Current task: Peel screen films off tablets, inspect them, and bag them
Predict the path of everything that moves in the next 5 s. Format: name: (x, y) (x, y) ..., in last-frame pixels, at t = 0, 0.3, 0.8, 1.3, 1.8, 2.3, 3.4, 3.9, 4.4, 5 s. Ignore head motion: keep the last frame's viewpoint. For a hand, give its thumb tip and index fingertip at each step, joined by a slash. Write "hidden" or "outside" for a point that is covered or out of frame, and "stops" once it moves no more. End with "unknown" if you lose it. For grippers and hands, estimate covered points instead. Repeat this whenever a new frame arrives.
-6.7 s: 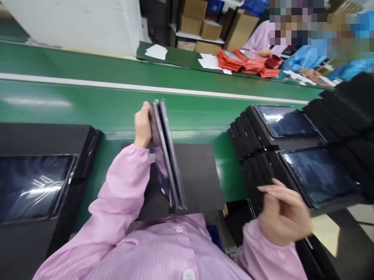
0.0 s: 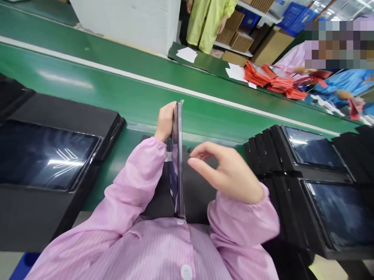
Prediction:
grey tablet with black screen: hidden (177, 154) (178, 153) (181, 159) (187, 163) (188, 170) (194, 184) (200, 184) (201, 185) (208, 188)
right hand: (189, 161)/(194, 161) (170, 160)/(183, 159) (179, 165)/(186, 159) (183, 174)/(191, 170) (190, 145)/(200, 149) (192, 145)/(205, 154) (204, 144)/(212, 162) (220, 135)/(226, 162) (219, 151)/(228, 164) (231, 164)/(246, 184)

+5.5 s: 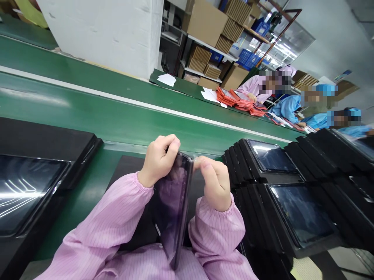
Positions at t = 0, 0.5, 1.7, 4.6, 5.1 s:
grey tablet with black screen: (173, 208) (163, 207) (189, 199) (192, 190) (185, 186)
clear plastic film: hidden (163, 207) (189, 199) hidden hidden
left hand: (178, 140)/(173, 154) (153, 124)/(164, 135) (140, 137)/(161, 131) (187, 140)/(196, 144) (181, 134)/(191, 138)
right hand: (201, 157)/(190, 175) (180, 197)/(177, 202) (194, 188)/(194, 192) unknown

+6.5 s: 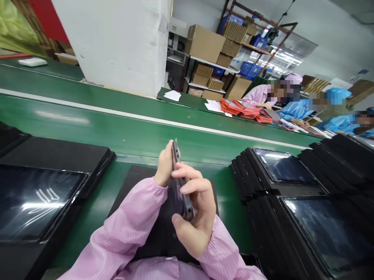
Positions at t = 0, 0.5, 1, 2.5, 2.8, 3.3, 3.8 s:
grey tablet with black screen: (181, 183) (152, 212) (169, 199) (155, 190) (151, 194) (172, 213) (196, 208)
clear plastic film: hidden hidden (169, 199) (66, 261) (146, 187) (172, 213) hidden
right hand: (176, 211)/(180, 193) (178, 191)/(187, 166) (191, 200)/(192, 196) outside (174, 205)/(174, 205) (190, 215)/(186, 205) (189, 235)/(188, 214)

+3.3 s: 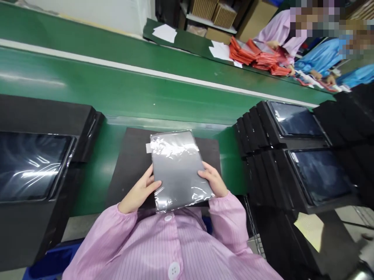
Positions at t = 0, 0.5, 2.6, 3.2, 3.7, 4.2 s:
grey tablet with black screen: (178, 170) (203, 164) (204, 148) stops
black-screen tablet with white label: (30, 166) (30, 166) (30, 166) (30, 166) (1, 152) outside
left hand: (161, 178)/(156, 160) (179, 178)/(179, 165) outside outside (75, 159)/(47, 148) (54, 161)/(27, 148)
right hand: (198, 170)/(192, 162) (197, 186)/(195, 169) (210, 162)/(217, 152) (211, 163)/(218, 153) (211, 163)/(218, 154) (206, 160)/(211, 144)

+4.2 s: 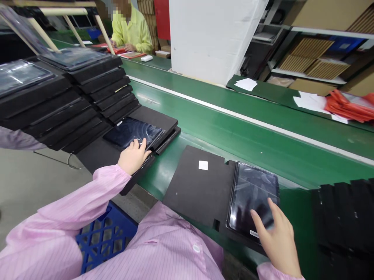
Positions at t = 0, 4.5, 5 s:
black-screen tablet with white label: (133, 135) hidden (190, 166)

